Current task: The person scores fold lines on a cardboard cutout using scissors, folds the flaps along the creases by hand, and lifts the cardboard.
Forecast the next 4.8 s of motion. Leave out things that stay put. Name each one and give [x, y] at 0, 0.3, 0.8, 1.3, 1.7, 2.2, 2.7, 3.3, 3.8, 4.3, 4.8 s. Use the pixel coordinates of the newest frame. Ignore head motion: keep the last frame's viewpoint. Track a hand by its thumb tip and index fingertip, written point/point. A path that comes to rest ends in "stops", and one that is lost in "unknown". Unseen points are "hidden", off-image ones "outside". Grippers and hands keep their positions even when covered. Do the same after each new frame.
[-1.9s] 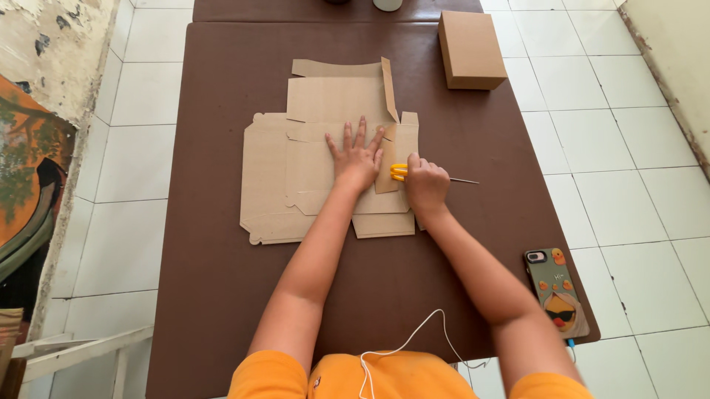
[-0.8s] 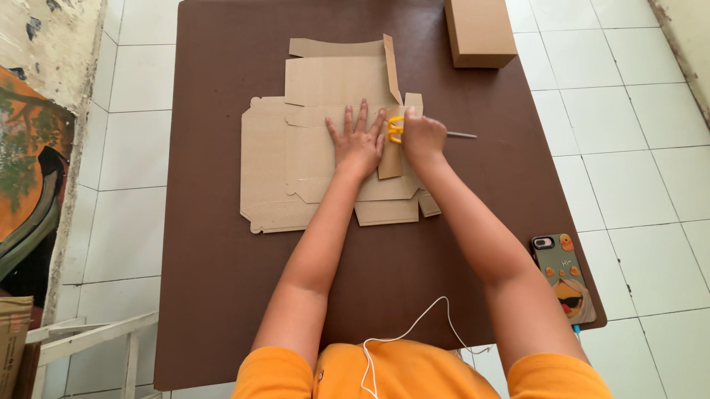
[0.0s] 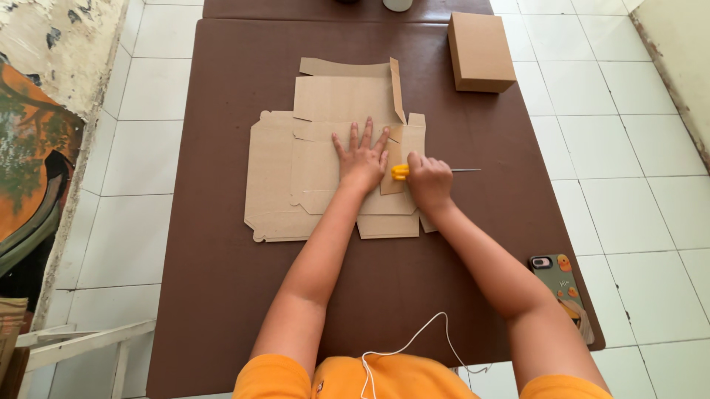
yellow-handled scissors: [405, 172] [401, 137] [403, 147] [405, 183] [401, 145] [400, 143] [413, 188] [426, 186] [438, 184] [407, 225] [425, 189]
left hand: [385, 154]/[386, 128] [385, 153]/[386, 128] [386, 153]/[387, 128] [386, 154]/[387, 129] [385, 156]/[386, 131] [384, 156]/[386, 131] [387, 156]/[387, 133] [402, 208]/[397, 167] [409, 204]/[398, 162] [392, 184]/[396, 162] [396, 197]/[396, 162]
right hand: [414, 164]/[414, 167] [412, 130]/[412, 124] [417, 141]/[417, 141] [416, 173]/[417, 173] [412, 137]/[412, 134] [414, 136]/[413, 128] [420, 185]/[423, 180] [423, 188]/[435, 177] [431, 190]/[439, 181] [408, 234]/[401, 197] [422, 191]/[434, 185]

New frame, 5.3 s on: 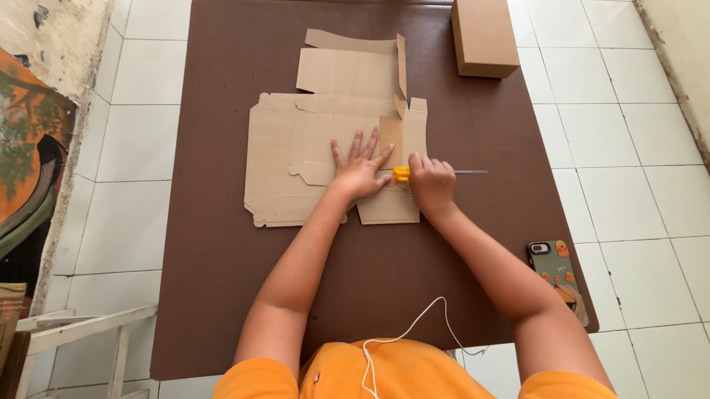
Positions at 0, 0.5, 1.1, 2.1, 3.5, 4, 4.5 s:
yellow-handled scissors: [406, 174] [405, 160] [412, 185] [405, 139] [454, 144] [462, 135] [462, 139]
left hand: [391, 182]/[392, 146] [389, 181]/[388, 142] [390, 180]/[388, 141] [390, 181]/[383, 138] [384, 161]/[376, 145] [348, 161]/[359, 149] [339, 155]/[347, 151]
right hand: [417, 165]/[417, 166] [417, 154]/[418, 150] [417, 181]/[420, 175] [416, 133]/[417, 130] [457, 139]/[464, 115] [462, 126]/[474, 102] [458, 128]/[469, 109]

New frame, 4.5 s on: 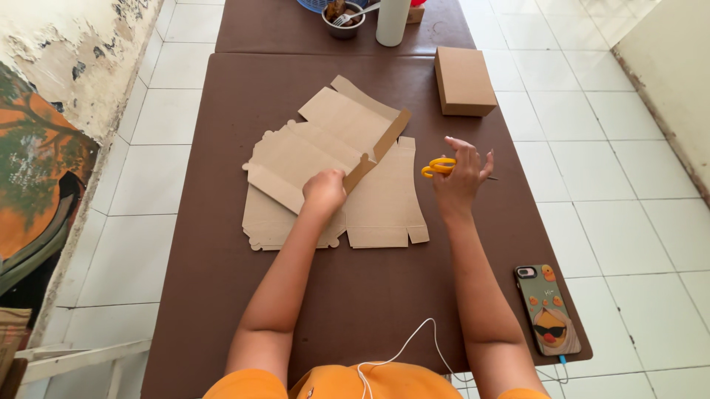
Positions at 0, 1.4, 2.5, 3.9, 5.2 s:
yellow-handled scissors: [444, 167] [430, 174] [404, 190] [392, 179] [387, 152]
cardboard box cutout with folded flaps: [330, 146] [346, 185] [356, 244] [365, 242] [368, 245]
left hand: [335, 186]/[342, 182] [278, 155]/[289, 155] [313, 188]/[304, 156] [368, 168]/[372, 159] [369, 169]/[364, 144]
right hand: [440, 158]/[447, 140] [423, 173]/[427, 153] [404, 199]/[405, 175] [390, 184]/[380, 163] [399, 146]/[399, 137]

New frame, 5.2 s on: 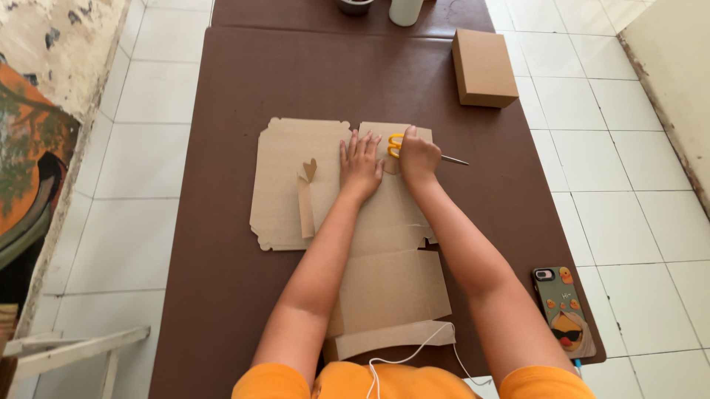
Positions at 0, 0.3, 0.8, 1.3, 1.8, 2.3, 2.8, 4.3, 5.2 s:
yellow-handled scissors: [399, 145] [398, 151] [392, 166] [393, 145] [395, 163] [393, 154] [397, 152] [412, 176] [398, 187]
cardboard box cutout with folded flaps: [377, 242] [374, 243] [375, 241] [375, 241] [374, 244] [373, 240] [375, 241] [365, 211] [367, 213]
right hand: [412, 139]/[413, 130] [411, 142]/[411, 134] [404, 160]/[404, 155] [406, 138]/[406, 139] [408, 157]/[407, 145] [403, 146]/[403, 143] [410, 144]/[409, 134] [402, 180]/[418, 173] [394, 202]/[392, 183]

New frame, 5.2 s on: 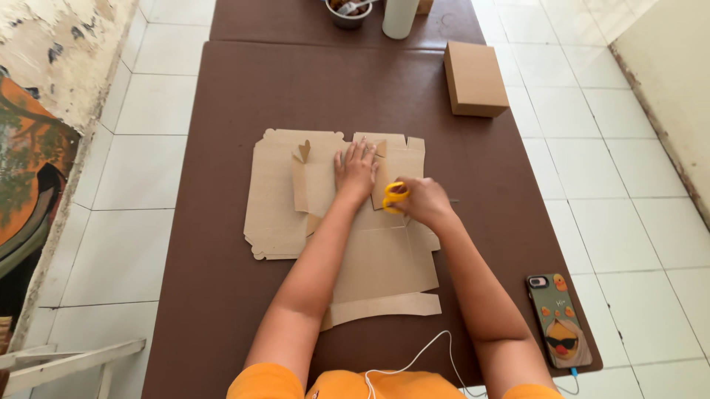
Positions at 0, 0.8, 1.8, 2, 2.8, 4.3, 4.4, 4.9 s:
yellow-handled scissors: [397, 197] [387, 153] [398, 197] [397, 196] [389, 157] [391, 168] [393, 179] [403, 196]
right hand: [393, 212]/[391, 193] [397, 144]/[396, 143] [404, 194]/[407, 188] [404, 188]/[404, 190] [401, 150]/[399, 148] [404, 161]/[402, 158] [406, 169]/[404, 169] [410, 193]/[412, 187]

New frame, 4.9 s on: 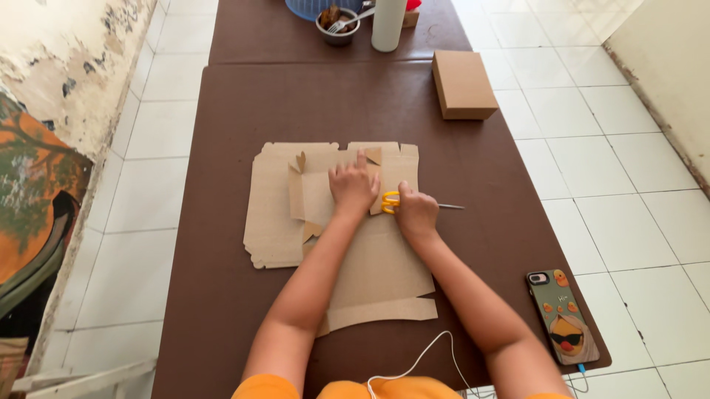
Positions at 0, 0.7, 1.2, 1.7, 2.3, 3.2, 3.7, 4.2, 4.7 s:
yellow-handled scissors: [395, 202] [419, 194] [408, 202] [393, 230] [396, 193] [398, 196] [394, 196] [392, 156] [396, 193]
cardboard box cutout with folded flaps: [361, 226] [353, 201] [350, 191] stops
left hand: [374, 179]/[359, 151] [391, 163]/[388, 160] [384, 197]/[381, 170] [382, 192]/[379, 169] [381, 192]/[379, 168] [380, 192]/[373, 159] stops
right hand: [402, 198]/[403, 192] [404, 200]/[413, 198] [398, 206]/[406, 195] [396, 238]/[388, 202] [406, 183]/[405, 184] [404, 194]/[407, 186] [402, 188]/[404, 190] [405, 149]/[405, 149] [407, 187]/[405, 183]

